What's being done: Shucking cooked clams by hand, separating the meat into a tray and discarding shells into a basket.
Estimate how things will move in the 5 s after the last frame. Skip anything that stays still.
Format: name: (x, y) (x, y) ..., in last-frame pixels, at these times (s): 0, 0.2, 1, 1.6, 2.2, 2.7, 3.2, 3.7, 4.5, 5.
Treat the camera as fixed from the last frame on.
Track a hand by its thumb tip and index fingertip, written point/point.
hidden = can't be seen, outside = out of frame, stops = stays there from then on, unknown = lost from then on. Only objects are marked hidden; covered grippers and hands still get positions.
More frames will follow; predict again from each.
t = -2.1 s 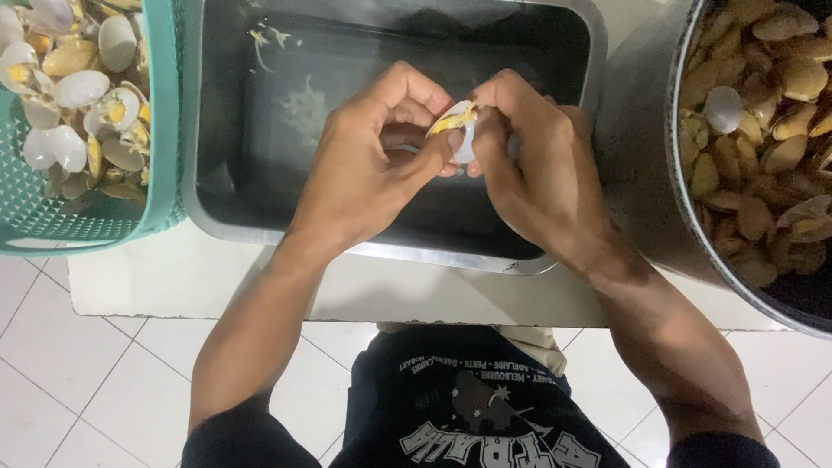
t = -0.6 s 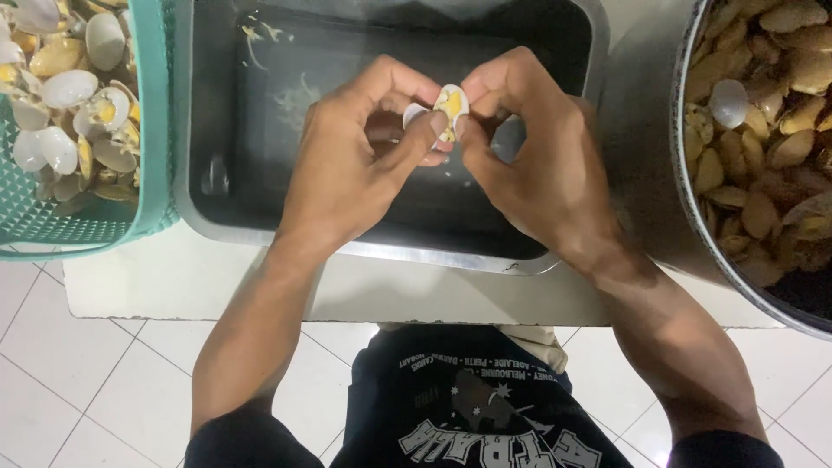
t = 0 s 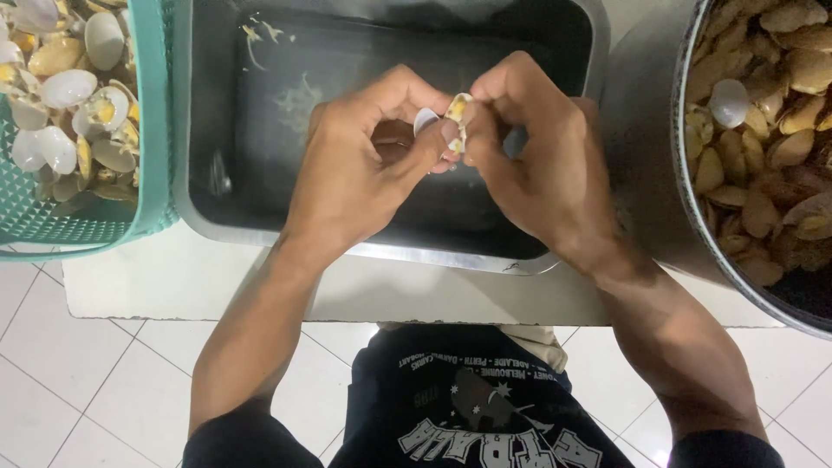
open white clam with yellow meat: (451, 124) (451, 121) (453, 124) (453, 125) (418, 141) (415, 96) (443, 115) stops
left hand: (455, 126)/(452, 129) (456, 125)/(453, 122) (456, 126)/(454, 121) (457, 128)/(451, 125) (402, 137)/(398, 135) (412, 93)/(403, 91) (440, 116)/(443, 102) (452, 121)/(450, 116) (447, 121)/(453, 111) (444, 116)/(446, 107)
right hand: (469, 106)/(483, 121) (470, 115)/(479, 117) (468, 125)/(476, 122) (473, 101)/(474, 126) (468, 165)/(465, 165) (461, 123)/(462, 91) (468, 131)/(480, 130) (474, 122)/(487, 144) (471, 115)/(489, 149) (473, 137)/(480, 145)

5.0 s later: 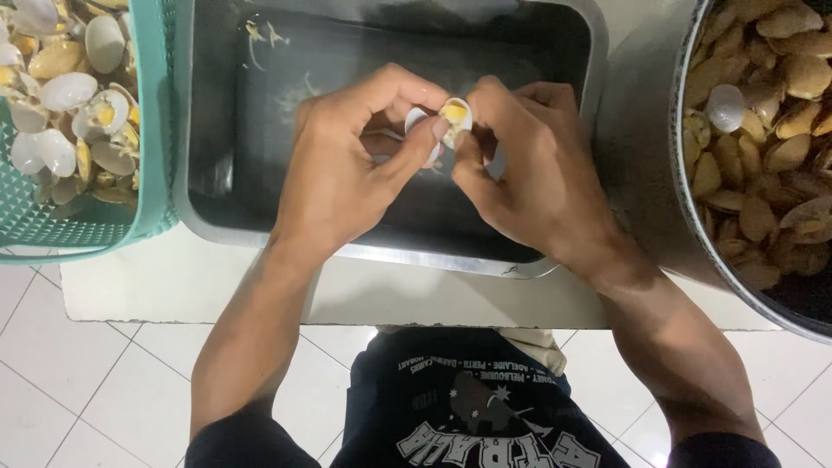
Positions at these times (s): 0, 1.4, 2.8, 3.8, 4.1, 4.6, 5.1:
open white clam with yellow meat: (445, 124) (442, 112) (418, 99) (428, 122) (432, 128) (439, 127) (417, 116)
left hand: (443, 120)/(445, 111) (438, 108)/(441, 98) (422, 94)/(414, 102) (431, 123)/(428, 116) (441, 114)/(434, 123) (447, 132)/(445, 128) (421, 114)/(415, 115)
right hand: (472, 140)/(479, 148) (450, 117)/(472, 133) (466, 138)/(466, 116) (444, 135)/(458, 126) (452, 130)/(465, 142) (469, 119)/(480, 148) (469, 137)/(465, 122)

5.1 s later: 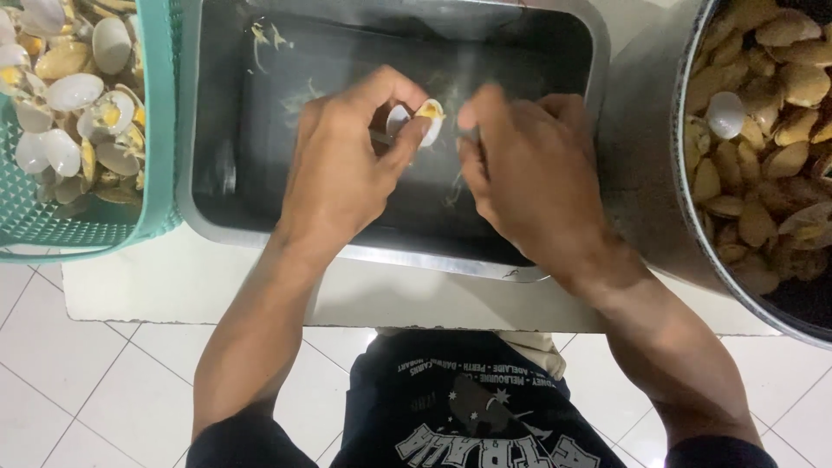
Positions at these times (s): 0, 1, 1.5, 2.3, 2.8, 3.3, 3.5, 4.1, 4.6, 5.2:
open white clam with yellow meat: (422, 121) (443, 130) (441, 129) (446, 123) stops
left hand: (426, 118)/(420, 120) (446, 126)/(436, 122) (447, 124)/(428, 120) (447, 121)/(438, 131) (459, 126)/(439, 133) (462, 133)/(446, 136) (459, 126)/(442, 132) (462, 129)/(439, 133) (454, 122)/(437, 127) (458, 132)/(445, 134)
right hand: (472, 142)/(469, 126) (474, 138)/(478, 143) (473, 114)/(471, 123) (449, 127)/(463, 118) (470, 122)/(469, 127) (479, 106)/(475, 135) (469, 133)/(469, 128) (467, 116)/(466, 128) (477, 140)/(465, 118) (480, 110)/(471, 137)

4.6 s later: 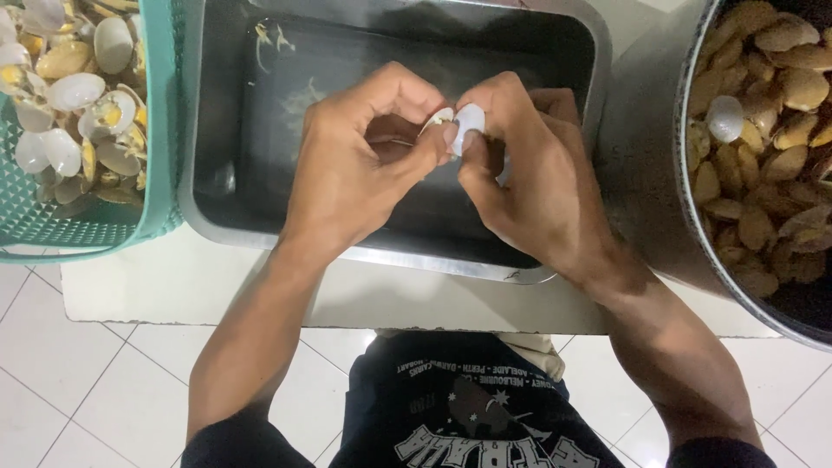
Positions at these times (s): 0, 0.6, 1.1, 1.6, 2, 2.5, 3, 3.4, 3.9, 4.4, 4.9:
right hand: (481, 143)/(470, 121) (485, 113)/(475, 140) (479, 141)/(459, 127) (481, 124)/(473, 118) (486, 122)/(479, 120) (483, 113)/(478, 127) (479, 136)/(469, 122) (475, 124)/(468, 128) (473, 119)/(466, 139) (465, 123)/(465, 134) (478, 113)/(472, 136)

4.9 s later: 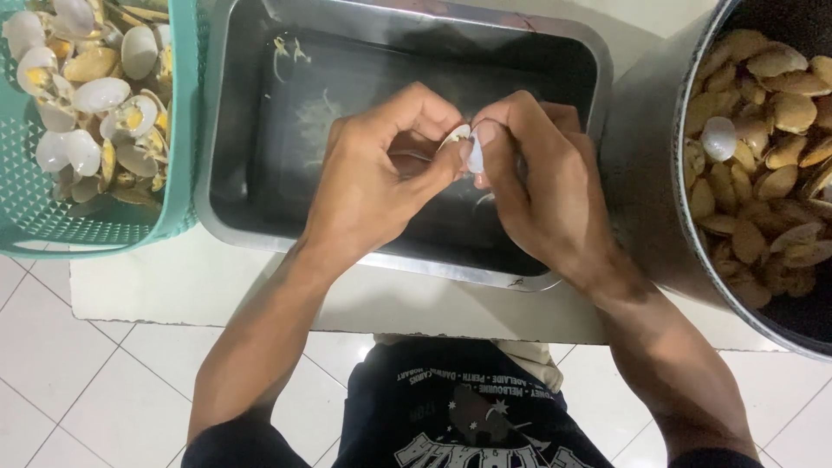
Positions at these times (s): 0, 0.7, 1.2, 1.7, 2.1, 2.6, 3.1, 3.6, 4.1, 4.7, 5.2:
open white clam with yellow meat: (468, 146) (470, 146) (464, 133) (467, 138) (468, 138) (460, 134) (424, 169) (454, 127) (465, 139) stops
left hand: (474, 145)/(461, 148) (474, 149)/(462, 150) (464, 138)/(452, 139) (471, 147)/(456, 145) (471, 147)/(459, 148) (457, 133)/(451, 135) (405, 166)/(411, 157) (453, 122)/(444, 123) (467, 150)/(454, 138) stops
right hand: (491, 126)/(483, 147) (491, 126)/(491, 159) (479, 145)/(474, 137) (487, 130)/(481, 149) (484, 127)/(484, 157) (484, 122)/(487, 114) (488, 126)/(483, 108) (462, 149)/(476, 96) (475, 136)/(481, 127) (477, 133)/(479, 124) (489, 123)/(482, 138)

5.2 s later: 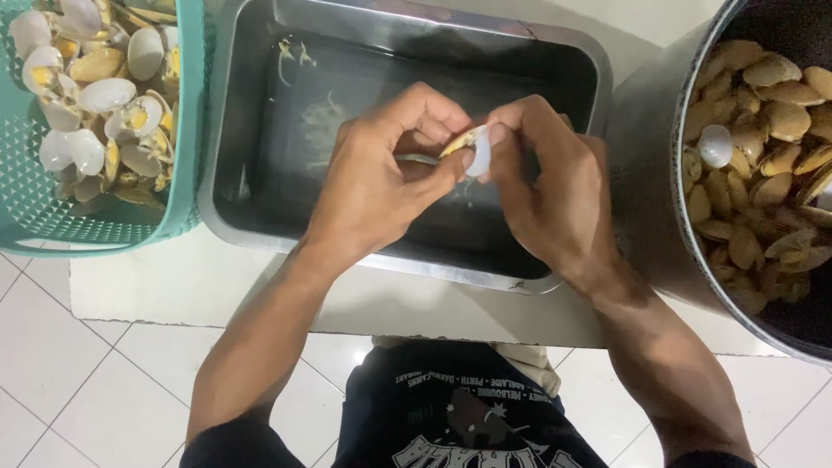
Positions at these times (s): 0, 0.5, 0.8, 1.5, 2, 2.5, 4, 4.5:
left hand: (473, 159)/(463, 140) (472, 159)/(467, 139) (477, 159)/(470, 143) (471, 156)/(465, 135) (463, 150)/(462, 131) (464, 152)/(461, 129) (465, 134)/(461, 118) (462, 136)/(465, 128)
right hand: (495, 128)/(487, 143) (500, 128)/(492, 143) (505, 129)/(495, 144) (501, 128)/(490, 145) (489, 142)/(496, 150) (500, 144)/(488, 150) (487, 133)/(495, 88) (483, 145)/(484, 129)

